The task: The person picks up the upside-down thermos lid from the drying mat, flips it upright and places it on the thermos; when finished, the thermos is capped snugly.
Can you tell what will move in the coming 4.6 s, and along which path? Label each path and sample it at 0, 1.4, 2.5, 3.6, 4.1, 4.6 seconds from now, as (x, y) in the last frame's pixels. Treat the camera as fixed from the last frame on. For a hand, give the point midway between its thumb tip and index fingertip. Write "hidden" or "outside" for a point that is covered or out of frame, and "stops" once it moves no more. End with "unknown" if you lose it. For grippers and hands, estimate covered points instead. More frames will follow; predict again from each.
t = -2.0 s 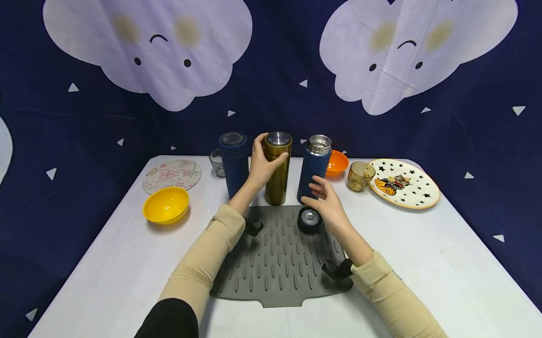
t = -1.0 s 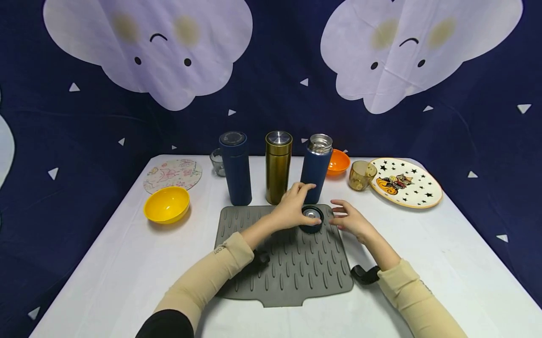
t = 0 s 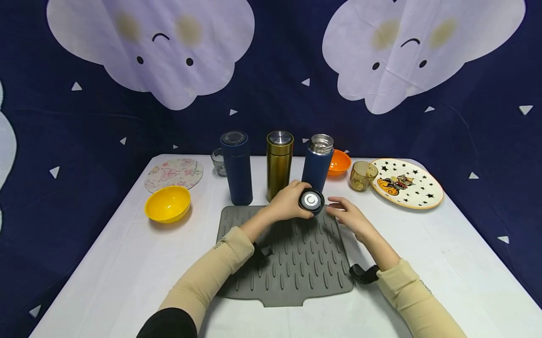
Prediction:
navy thermos lid with steel top: (311, 201) (311, 191) (322, 138) stops
left hand: (313, 202) (312, 187) (325, 135) stops
right hand: (329, 204) (322, 198) (323, 182) (313, 185) unknown

